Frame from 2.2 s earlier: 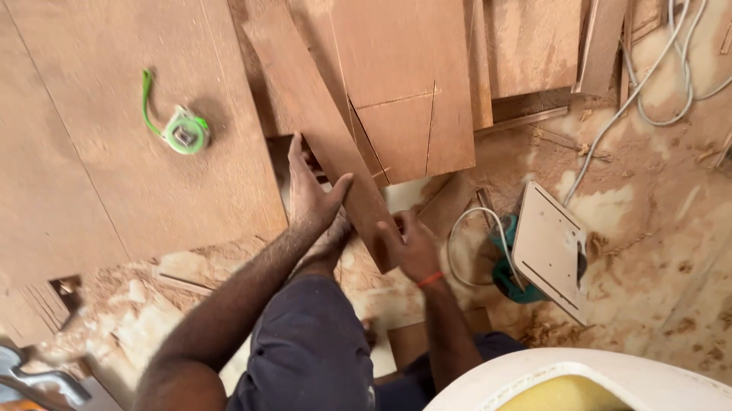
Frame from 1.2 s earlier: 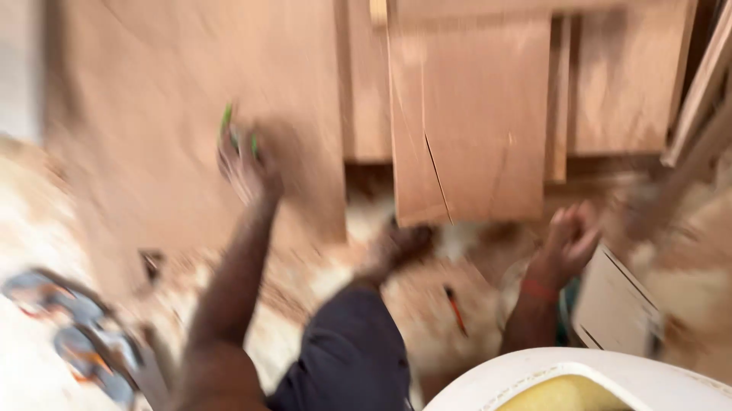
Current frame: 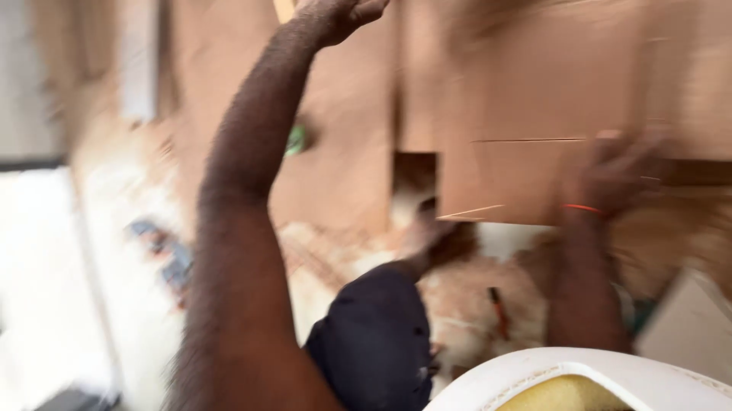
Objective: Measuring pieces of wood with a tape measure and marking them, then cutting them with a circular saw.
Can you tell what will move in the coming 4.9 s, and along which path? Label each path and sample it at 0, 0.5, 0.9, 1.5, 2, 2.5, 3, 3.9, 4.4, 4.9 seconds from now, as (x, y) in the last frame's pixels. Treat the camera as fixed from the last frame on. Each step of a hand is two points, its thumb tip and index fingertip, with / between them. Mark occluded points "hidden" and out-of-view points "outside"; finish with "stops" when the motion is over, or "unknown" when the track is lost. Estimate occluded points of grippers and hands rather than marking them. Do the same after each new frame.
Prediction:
triangular wooden carpenter's square: (288, 9) (472, 100) stops
plywood panel with saw cuts: (543, 108) (509, 135) (565, 175) hidden hidden hidden (433, 160) (433, 160) (459, 184) (491, 196)
handsaw with grey handle: (205, 302) (205, 302) hidden hidden hidden (277, 259) (268, 250) outside outside (725, 293)
left hand: (408, 36)/outside (346, 133)/(314, 113) (343, 193)/(316, 171) (372, 209)/(356, 184) (263, 226)/(230, 210) (252, 198)/(217, 194) (272, 214)/(246, 181) (633, 301)/(638, 295) (567, 300)/(567, 295) (559, 304)/(558, 299)
right hand: (611, 148)/(663, 143) (483, 99)/(509, 83) (503, 130)/(530, 124) unknown

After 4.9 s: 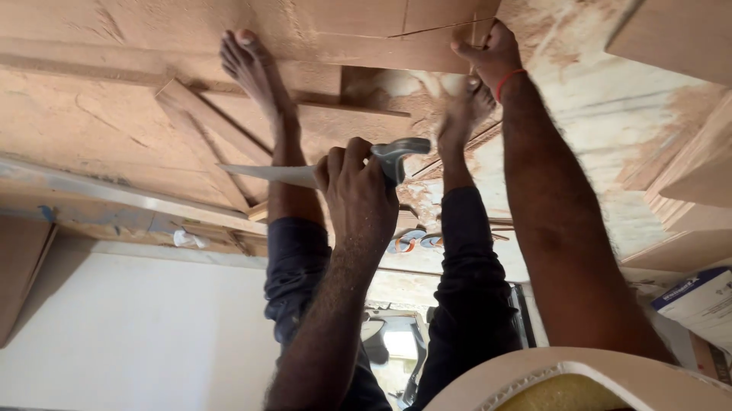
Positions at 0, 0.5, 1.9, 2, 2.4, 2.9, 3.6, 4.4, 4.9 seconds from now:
plywood panel with saw cuts: (395, 29) (431, 31) (431, 31) (431, 31) (431, 31) (431, 31) hidden hidden hidden
handsaw with grey handle: (307, 176) (484, 237) (535, 174) (538, 169) (537, 158) (543, 145) (547, 131) (542, 117) (527, 144)
left hand: (386, 169)/(381, 169) (537, 337)/(545, 321) (535, 136)/(517, 122) (537, 131)/(520, 116) (530, 118)/(510, 108) (530, 100)/(510, 81) (531, 91)/(519, 91) (512, 70)/(492, 71) unknown
right hand: (451, 47)/(465, 31) (491, 216)/(468, 206) (514, 253)/(510, 230) (515, 246)/(514, 226) (522, 235)/(527, 204) (553, 203)/(544, 184) (562, 183)/(560, 185) (566, 157)/(530, 149) (568, 161)/(530, 169)

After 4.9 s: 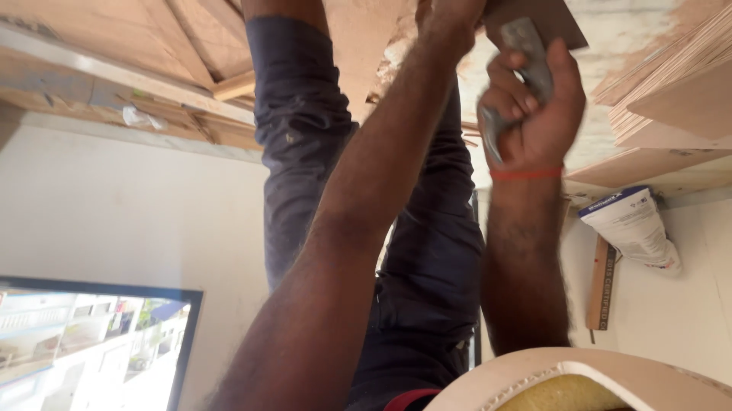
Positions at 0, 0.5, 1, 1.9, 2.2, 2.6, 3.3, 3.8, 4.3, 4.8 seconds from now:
handsaw with grey handle: (532, 21) (531, 48) (514, 56) outside outside outside outside outside outside outside
right hand: (575, 45)/(531, 55) (574, 95)/(518, 87) (503, 153)/(493, 134) (470, 94)/(489, 48) (482, 31)/outside outside outside outside outside (506, 2)/outside

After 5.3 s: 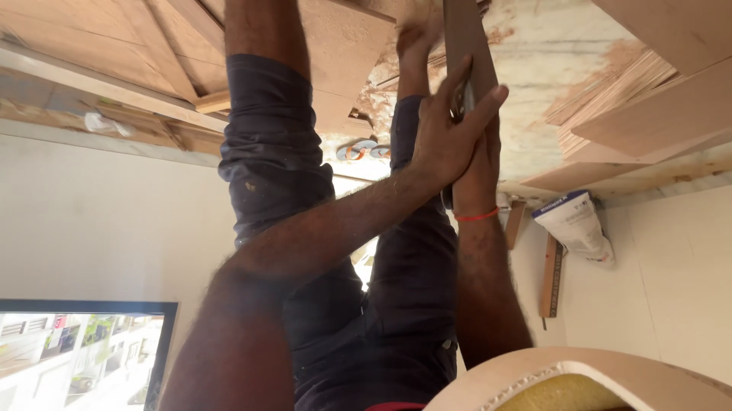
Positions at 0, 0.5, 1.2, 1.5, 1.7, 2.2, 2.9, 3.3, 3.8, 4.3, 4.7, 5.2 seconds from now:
handsaw with grey handle: (469, 48) (459, 38) (562, 135) (493, 94) (505, 89) (478, 83) (483, 77) (483, 69) (473, 53) (488, 38) (489, 41) (500, 47)
left hand: (492, 96)/(482, 62) (497, 84)/(469, 49) (532, 172)/(487, 128) (486, 109)/(482, 74) (478, 120)/(493, 67) (487, 99)/(474, 45) (495, 90)/(486, 35) (493, 87)/(485, 31) (488, 62)/(471, 20) (509, 45)/outside (500, 49)/(488, 3) (505, 70)/(502, 9)
right hand: (462, 113)/(473, 91) (465, 99)/(474, 73) (510, 252)/(497, 218) (479, 205)/(495, 178) (440, 191)/(485, 131) (458, 197)/(461, 125) (462, 185)/(473, 115) (460, 183)/(466, 116) (462, 152)/(462, 95) (465, 106)/(472, 49) (475, 109)/(480, 58) (479, 141)/(495, 60)

